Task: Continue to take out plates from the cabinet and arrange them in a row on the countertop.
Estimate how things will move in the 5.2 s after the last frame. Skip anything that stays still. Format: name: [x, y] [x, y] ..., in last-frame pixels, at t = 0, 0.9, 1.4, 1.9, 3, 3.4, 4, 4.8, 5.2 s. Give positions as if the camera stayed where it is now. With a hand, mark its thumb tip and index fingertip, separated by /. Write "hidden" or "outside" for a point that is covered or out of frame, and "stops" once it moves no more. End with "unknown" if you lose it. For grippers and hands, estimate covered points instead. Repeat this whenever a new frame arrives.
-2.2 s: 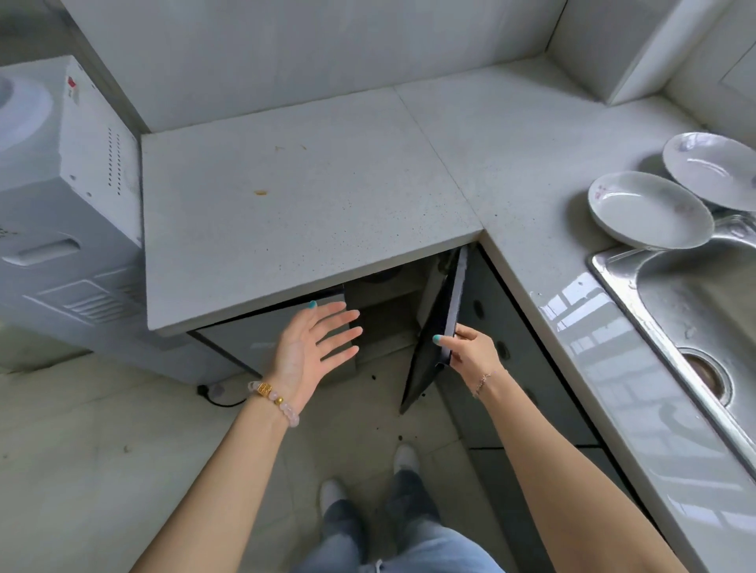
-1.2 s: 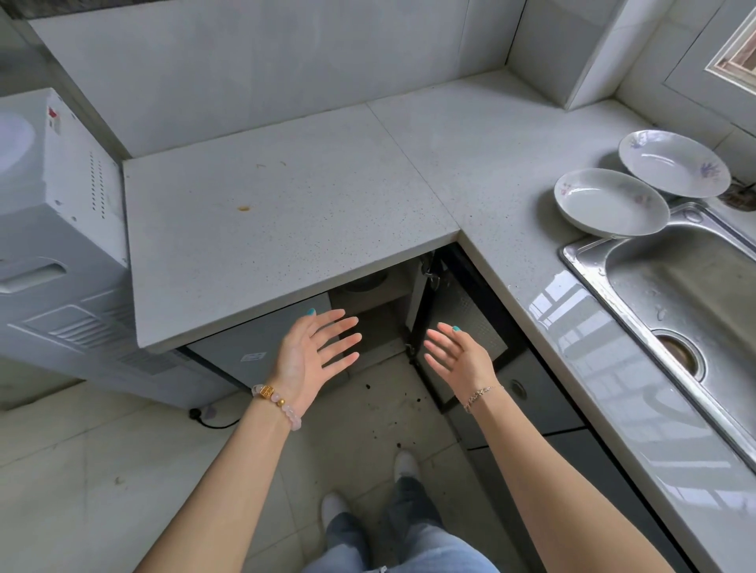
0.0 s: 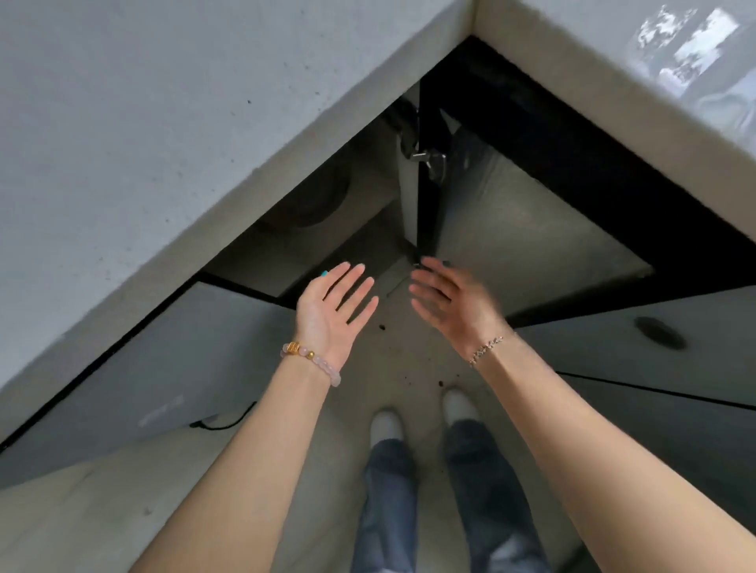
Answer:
white plate with orange fruit print: [310, 195] [298, 178] [302, 188] [307, 198] [363, 282] [391, 345] outside hidden outside
left hand: [335, 274]/[354, 265] [315, 222]/[325, 217] unknown
right hand: [445, 268]/[423, 260] [418, 261]/[404, 260] [423, 266]/[406, 263] [397, 234]/[380, 234] [407, 308]/[405, 292] [452, 385]/[451, 356] outside unknown

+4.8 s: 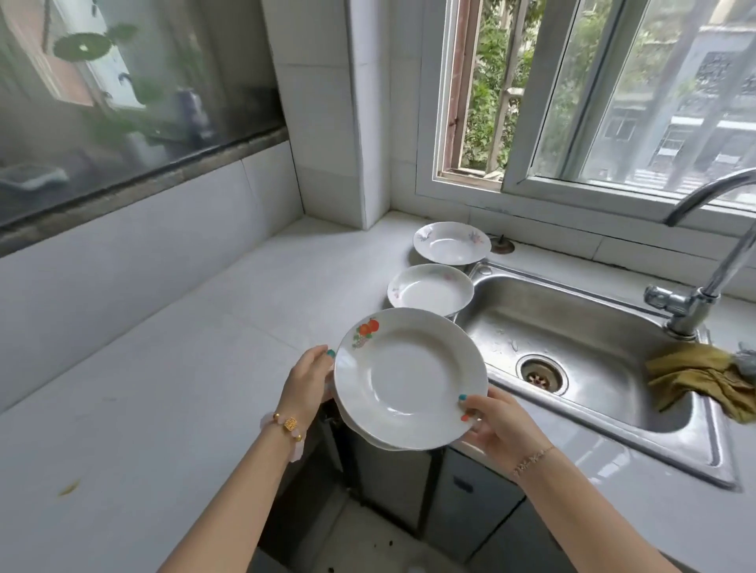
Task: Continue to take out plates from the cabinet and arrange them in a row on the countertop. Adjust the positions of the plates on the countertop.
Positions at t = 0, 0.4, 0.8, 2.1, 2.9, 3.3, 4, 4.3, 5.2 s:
white plate with orange fruit print: [410, 378] [383, 345] [334, 326] [327, 323] stops
grey cabinet door with textured metal lining: [392, 482] [392, 482] [392, 482] [392, 482] [393, 460] [392, 463] [337, 490] [322, 456] [322, 456]
left hand: [333, 351]/[338, 348] [325, 325]/[333, 335] [282, 308]/[292, 313] [258, 303]/[265, 302] [318, 437]/[336, 433] [284, 460]/[305, 454] [233, 459]/[256, 454] [262, 401]/[281, 397] [276, 319]/[289, 315]
right hand: [458, 409]/[450, 390] [422, 367]/[416, 346] [368, 343]/[367, 328] [392, 340]/[389, 333] [452, 495]/[448, 452] [451, 497]/[447, 451] [364, 487]/[336, 502] [385, 399]/[365, 399] [382, 311]/[378, 308]

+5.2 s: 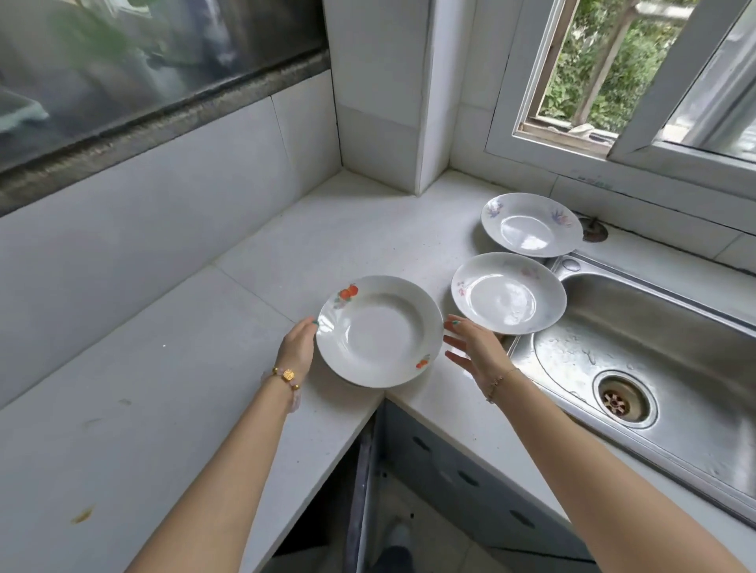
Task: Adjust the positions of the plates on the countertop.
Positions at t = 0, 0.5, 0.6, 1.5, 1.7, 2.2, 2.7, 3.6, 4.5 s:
white plate with orange fruit print: [379, 331] [378, 330] [378, 330] [507, 303] [582, 338] outside outside outside outside
left hand: [319, 326]/[334, 322] [313, 316]/[316, 318] [311, 317]/[311, 319] [437, 288]/[432, 266] [501, 318]/[520, 298] outside outside outside outside
right hand: [453, 325]/[444, 317] [449, 337]/[443, 323] [446, 339]/[440, 324] [575, 339]/[580, 309] [669, 388]/[678, 357] outside outside outside outside

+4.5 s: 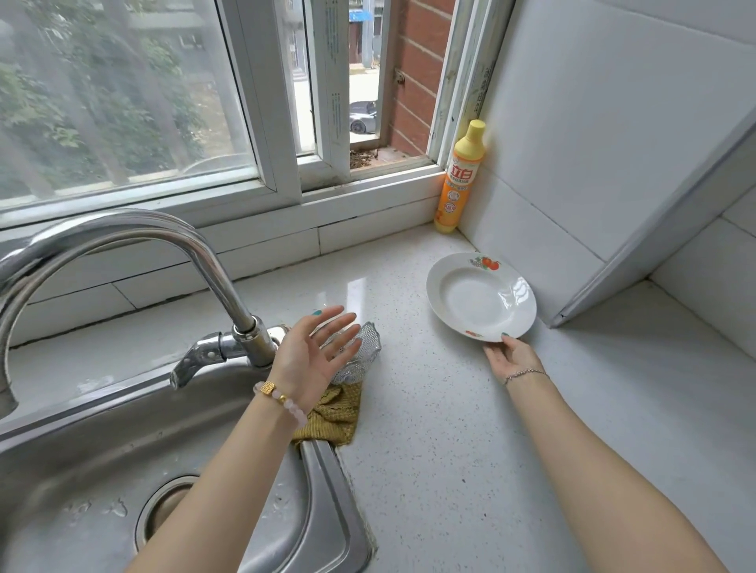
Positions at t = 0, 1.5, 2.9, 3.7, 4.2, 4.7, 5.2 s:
right hand: [496, 340]/[498, 330] outside outside unknown

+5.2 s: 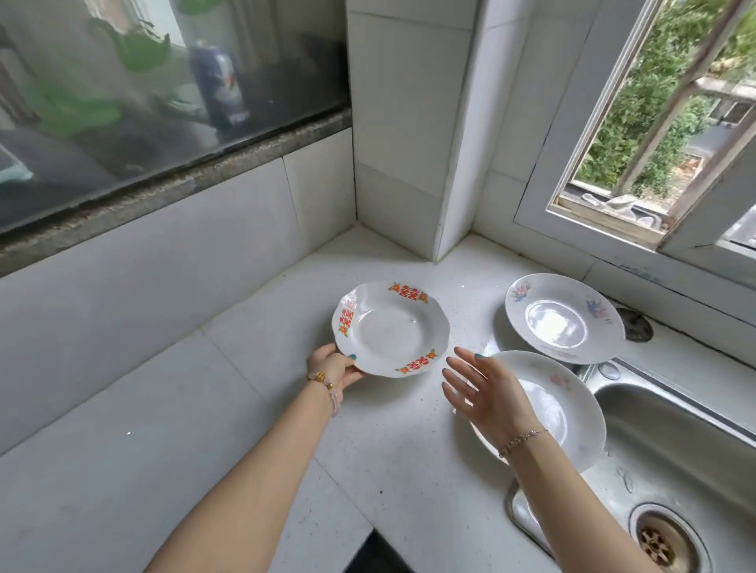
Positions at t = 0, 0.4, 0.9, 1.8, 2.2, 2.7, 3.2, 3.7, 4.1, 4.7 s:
scalloped white plate with red and yellow pattern: [391, 328] [436, 311] [442, 311] [449, 317] stops
left hand: [358, 366]/[359, 346] [407, 344]/[402, 328] [411, 345]/[407, 328] [419, 355]/[415, 337] [400, 335]/[404, 334] [410, 313]/[429, 317] [413, 349]/[441, 354] [354, 427]/[401, 445] outside unknown
right hand: [469, 356]/[452, 350] [505, 344]/[486, 335] [515, 340]/[499, 332] [526, 347]/[508, 340] [531, 346]/[515, 337] [538, 351]/[518, 339] [557, 377]/[535, 367] [569, 522]/[537, 503] outside unknown

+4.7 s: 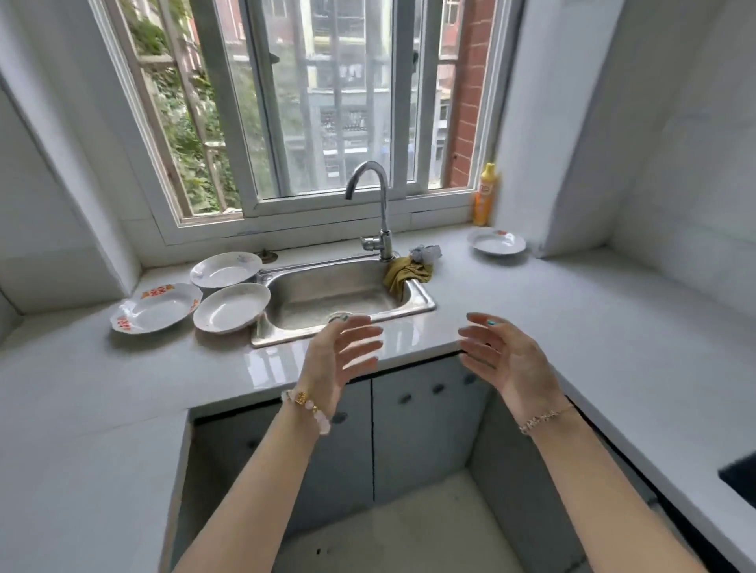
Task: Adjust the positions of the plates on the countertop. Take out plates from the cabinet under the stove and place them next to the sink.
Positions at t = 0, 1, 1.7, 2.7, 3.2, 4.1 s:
left hand: [349, 319]/[374, 323] outside outside outside outside outside

